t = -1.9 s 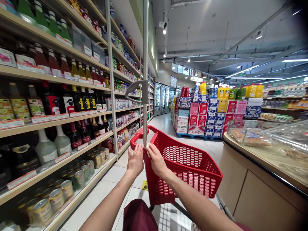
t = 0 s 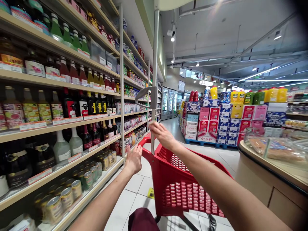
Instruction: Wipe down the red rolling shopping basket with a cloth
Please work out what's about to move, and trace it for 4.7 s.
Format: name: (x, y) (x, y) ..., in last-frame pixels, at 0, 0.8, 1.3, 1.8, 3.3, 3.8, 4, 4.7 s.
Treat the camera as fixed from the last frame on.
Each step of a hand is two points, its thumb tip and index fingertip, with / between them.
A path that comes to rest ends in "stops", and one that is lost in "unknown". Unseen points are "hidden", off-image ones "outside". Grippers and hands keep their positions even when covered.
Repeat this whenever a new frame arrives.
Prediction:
red rolling shopping basket: (184, 180) (186, 176) (186, 174) (186, 174) (186, 174) (187, 175) (186, 172) (185, 170)
small white cloth: (152, 124) (149, 146) (152, 167) (157, 183) (158, 170) (169, 160) (191, 168) (199, 173)
left hand: (138, 163)/(142, 148) (137, 165)/(142, 149) (137, 172)/(143, 155) (142, 175)/(146, 159) (146, 181)/(150, 165) (156, 175)/(161, 160) (161, 174)/(165, 160) (177, 179)/(179, 166)
right hand: (158, 139)/(148, 133) (156, 154)/(147, 149) (155, 182)/(149, 177) (157, 189)/(152, 184) (161, 186)/(155, 180) (176, 171)/(169, 159) (191, 177)/(183, 163) (212, 188)/(201, 173)

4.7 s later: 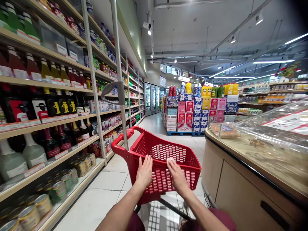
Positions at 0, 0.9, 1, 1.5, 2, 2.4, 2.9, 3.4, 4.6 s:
small white cloth: (170, 162) (192, 175) (190, 164) (177, 173) (168, 179) (161, 179) (149, 162) (142, 168) (148, 156)
left hand: (149, 172)/(152, 159) (163, 184)/(166, 168) (163, 183)/(166, 168) (159, 184)/(161, 168) (152, 185)/(155, 169) (146, 183)/(149, 167) (137, 181)/(141, 166) (128, 181)/(132, 165) (135, 168)/(139, 155)
right hand: (179, 172)/(171, 162) (197, 187)/(190, 175) (194, 181)/(188, 170) (180, 183)/(173, 175) (170, 184)/(163, 176) (165, 183)/(157, 176) (154, 178)/(147, 170) (146, 178)/(137, 172) (154, 165)/(147, 156)

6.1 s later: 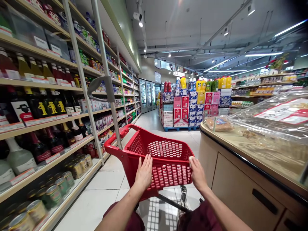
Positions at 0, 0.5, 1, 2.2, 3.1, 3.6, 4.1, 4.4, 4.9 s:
red rolling shopping basket: (154, 160) (154, 160) (152, 160) (152, 164) (149, 165) (152, 163) (155, 156) (150, 157) (148, 159)
small white cloth: (191, 159) (190, 160) (170, 158) (144, 156) (128, 162) (140, 158) (157, 153) (172, 149) (172, 146)
left hand: (149, 174)/(152, 158) (148, 172)/(151, 157) (144, 171)/(147, 157) (111, 167)/(113, 151) (114, 159)/(114, 151) (130, 158)/(126, 155) (152, 155)/(152, 152) (158, 151)/(161, 149) (185, 162)/(188, 158)
right hand: (191, 168)/(184, 157) (189, 168)/(183, 156) (175, 168)/(168, 157) (146, 163)/(138, 154) (133, 174)/(123, 169) (145, 166)/(139, 158) (160, 159)/(154, 152) (173, 154)/(167, 151) (161, 144)/(162, 140)

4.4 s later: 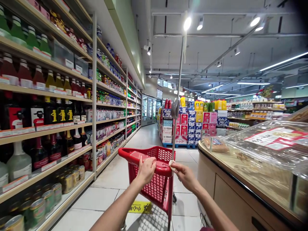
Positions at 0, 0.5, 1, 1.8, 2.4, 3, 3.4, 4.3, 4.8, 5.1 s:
red rolling shopping basket: (151, 171) (149, 172) (146, 176) (146, 182) (149, 180) (147, 179) stops
small white cloth: (172, 164) (172, 161) (171, 158) (169, 161) (168, 163) (173, 160) (176, 160) (146, 163) (155, 157) (139, 166)
left hand: (160, 165)/(161, 164) (183, 176)/(186, 174) unknown
right hand: (173, 169)/(168, 166) (162, 159)/(163, 155) (171, 159)/(168, 154) (172, 169)/(165, 162) (176, 170)/(168, 161) (173, 167)/(166, 159) (176, 168)/(169, 159) (155, 171)/(146, 163) (155, 160)/(155, 150) (167, 167)/(164, 159)

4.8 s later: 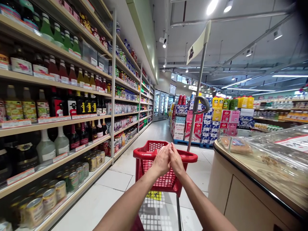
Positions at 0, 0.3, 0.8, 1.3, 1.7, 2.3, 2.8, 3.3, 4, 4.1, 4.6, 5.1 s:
small white cloth: (171, 148) (155, 154) (147, 152) (142, 150) (146, 149) (165, 151) (177, 157) (171, 154) (156, 149) (167, 155) (170, 156) (158, 153)
left hand: (170, 161)/(172, 148) (156, 155)/(160, 149) (149, 157)/(154, 150) (144, 154)/(149, 147) (149, 153)/(155, 148) (164, 153)/(168, 151) (172, 157)/(175, 153) (168, 160)/(173, 154) (158, 154)/(162, 150) (163, 157)/(168, 153) (166, 161)/(171, 153) (156, 162)/(154, 149)
right hand: (171, 150)/(171, 142) (182, 158)/(179, 152) (182, 159)/(180, 153) (181, 163)/(179, 156) (181, 163)/(178, 156) (182, 163)/(179, 155) (182, 164)/(180, 155) (183, 165)/(180, 155) (181, 165)/(179, 155) (182, 165)/(179, 155) (181, 164)/(179, 155) (160, 159)/(158, 150)

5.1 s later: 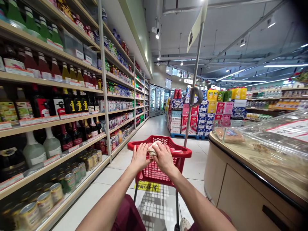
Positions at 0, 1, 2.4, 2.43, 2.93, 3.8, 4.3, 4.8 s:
red rolling shopping basket: (158, 161) (156, 162) (158, 164) (158, 165) (157, 167) (158, 168) (160, 166) (159, 169)
small white cloth: (153, 150) (176, 143) (182, 153) (180, 154) (184, 150) (178, 157) (179, 154) (181, 153)
left hand: (151, 159)/(149, 145) (147, 154)/(143, 153) (170, 165)/(166, 160) (171, 165)/(167, 160) (163, 175)/(160, 160) (174, 183)/(171, 164) (167, 179)/(166, 162) (165, 181)/(164, 164)
right hand: (155, 156)/(152, 147) (179, 147)/(179, 143) (188, 155)/(182, 152) (187, 156)/(181, 154) (188, 155)/(186, 149) (186, 162)/(180, 159) (190, 158)/(183, 153) unknown

